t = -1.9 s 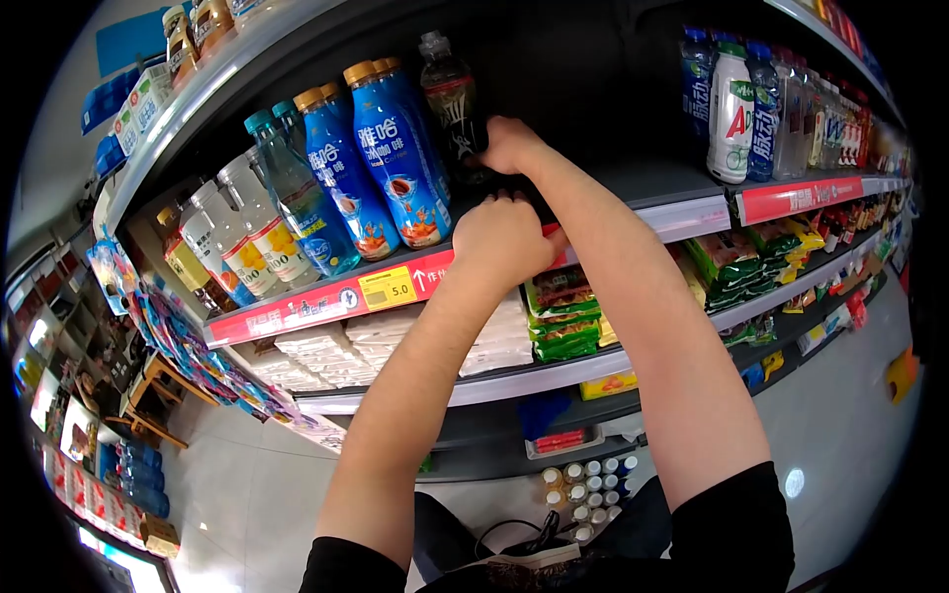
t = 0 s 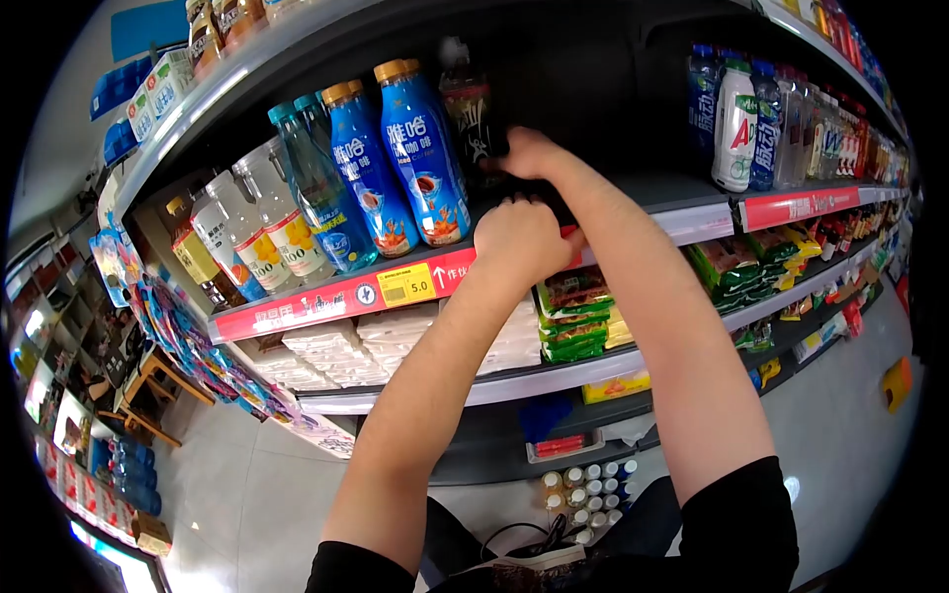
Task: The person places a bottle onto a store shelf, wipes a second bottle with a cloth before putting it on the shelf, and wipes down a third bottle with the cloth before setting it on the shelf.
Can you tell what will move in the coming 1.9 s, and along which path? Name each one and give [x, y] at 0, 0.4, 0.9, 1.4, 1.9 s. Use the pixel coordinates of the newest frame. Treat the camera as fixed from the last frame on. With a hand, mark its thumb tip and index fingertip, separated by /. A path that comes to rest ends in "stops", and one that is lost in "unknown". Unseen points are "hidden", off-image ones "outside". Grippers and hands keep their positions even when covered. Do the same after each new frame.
left hand: [580, 229]/[532, 218] [582, 351]/[569, 330] [526, 574]/[534, 573] outside [528, 569]/[531, 567]
right hand: [481, 161]/[494, 138] [680, 291]/[675, 277] [614, 545]/[614, 544] outside [587, 572]/[587, 569]

